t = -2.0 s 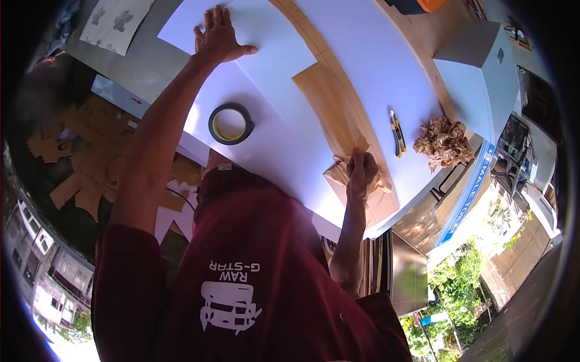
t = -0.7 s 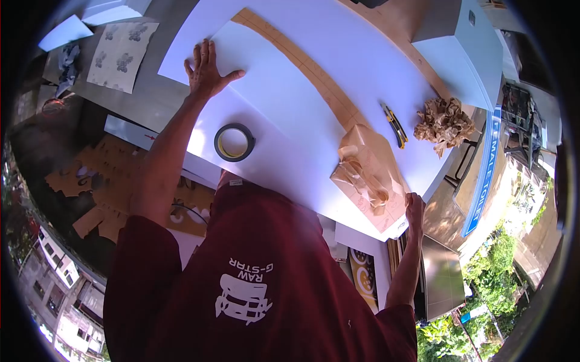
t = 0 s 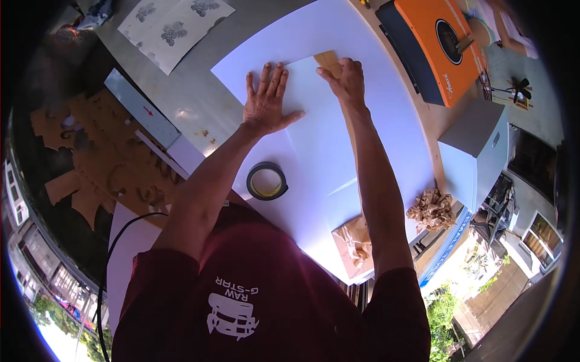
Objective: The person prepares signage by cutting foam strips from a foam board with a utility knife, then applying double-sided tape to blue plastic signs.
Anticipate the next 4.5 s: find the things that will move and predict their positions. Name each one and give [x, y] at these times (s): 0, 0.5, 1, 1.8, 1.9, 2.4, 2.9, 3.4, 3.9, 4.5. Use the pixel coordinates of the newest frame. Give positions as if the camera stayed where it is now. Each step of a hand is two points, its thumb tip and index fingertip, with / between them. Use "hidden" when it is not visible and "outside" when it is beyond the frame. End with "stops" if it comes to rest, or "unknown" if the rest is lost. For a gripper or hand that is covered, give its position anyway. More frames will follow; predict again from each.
brown backing paper: [355, 231] [362, 209] [364, 208] [363, 206] [363, 206] [353, 232] [350, 231] [349, 233] [357, 210] [360, 203]
right hand: [320, 72]/[343, 64] [314, 54]/[335, 51] [322, 53]/[335, 51] [325, 53]/[334, 51] [328, 53]/[335, 51] [328, 54]/[331, 59] [333, 54]/[334, 63] [319, 63]/[333, 67] [328, 51]/[336, 52] [338, 49]/[338, 54]

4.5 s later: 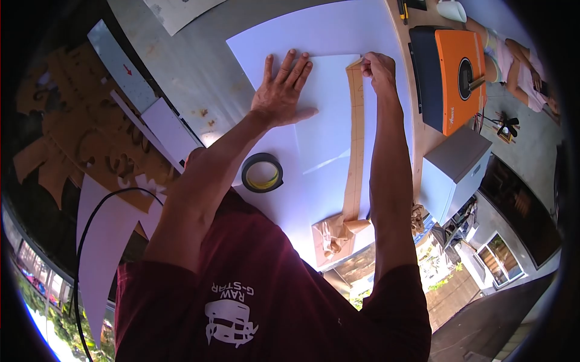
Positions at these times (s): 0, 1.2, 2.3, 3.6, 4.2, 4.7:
brown backing paper: [350, 206] [350, 207] [350, 212] [340, 230] [323, 226] [349, 248]
right hand: [364, 55]/[362, 59] [363, 55]/[362, 56] [356, 57]/[360, 68] [354, 249]/[350, 253] [343, 281]/[340, 282] [345, 251]/[370, 246]

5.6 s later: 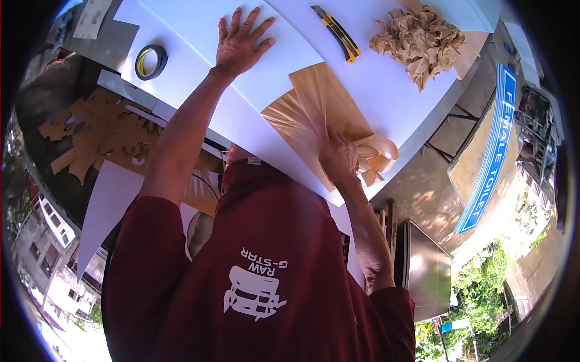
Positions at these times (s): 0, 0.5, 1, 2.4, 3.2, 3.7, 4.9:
brown backing paper: [324, 122] [345, 149] [351, 156] [371, 196] [407, 261] [438, 218] [440, 24]
left hand: [273, 41]/[276, 20] [271, 39]/[270, 16] [292, 56]/[291, 33] [327, 94]/[328, 67] [337, 102]/[335, 68] [464, 194]/[455, 153] [310, 139]/[319, 98]
right hand: [324, 140]/[320, 119] [366, 192]/[364, 176] [363, 197]/[365, 192] [419, 230]/[410, 236] [437, 301]/[431, 299] [460, 229]/[461, 213] [427, 27]/[439, 16]

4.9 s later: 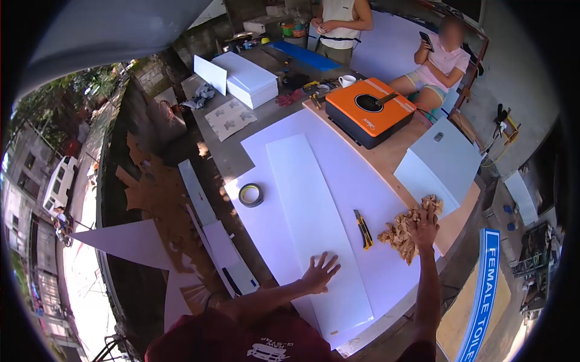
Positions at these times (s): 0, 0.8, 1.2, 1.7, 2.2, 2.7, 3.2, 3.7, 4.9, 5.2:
black double-sided tape roll: [251, 195] [251, 195] [251, 195] [251, 195] [251, 195] [251, 195] [251, 195] [251, 195] [236, 182] [232, 166]
long white plastic panel: [315, 226] [315, 226] [315, 226] [315, 226] [315, 226] [315, 226] [315, 226] [315, 226] [307, 206] [310, 212]
left hand: [325, 293]/[340, 268] [321, 298]/[340, 265] [316, 296]/[340, 265] [317, 293]/[341, 264] [321, 301]/[340, 266] [322, 301]/[340, 266] [321, 301]/[340, 266] [313, 186]/[313, 185] [233, 191]/[234, 185] [227, 170]/[228, 172]
right hand: [414, 222]/[423, 212] [370, 307]/[377, 307] [326, 332]/[347, 327] [331, 330]/[346, 326] [344, 333]/[350, 331] [348, 334]/[351, 334] [369, 335]/[367, 340] [416, 297]/[412, 294] [294, 190]/[316, 179] [300, 188]/[318, 175]

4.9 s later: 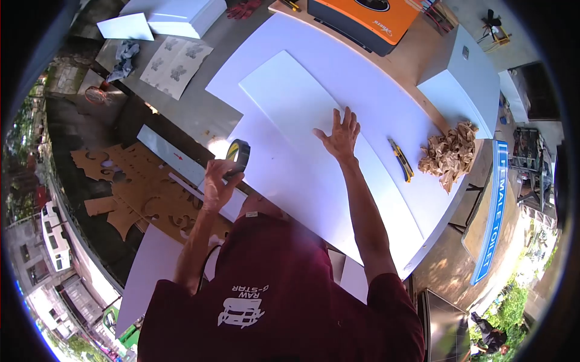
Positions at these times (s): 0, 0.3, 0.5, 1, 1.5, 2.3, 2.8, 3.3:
black double-sided tape roll: [237, 158] [227, 142] [228, 131] [213, 93] [212, 90] [229, 50] [221, 53] [232, 51]
long white plastic panel: [335, 149] [339, 155] [341, 160] [317, 140] [317, 140] [315, 131] [304, 126] [304, 126]
left hand: [241, 175]/[237, 166] [221, 156]/[222, 154] [220, 137]/[223, 141] [215, 102]/[219, 98] [217, 102]/[221, 94] [243, 54]/[246, 54] [235, 57]/[239, 57] [244, 56]/[246, 56]
right hand: [313, 132]/[335, 110] [318, 127]/[337, 104] [321, 127]/[338, 103] [259, 99]/[256, 97] [237, 95]/[241, 97] [276, 68]/[291, 61] [268, 80]/[284, 69] [262, 62]/[260, 67]

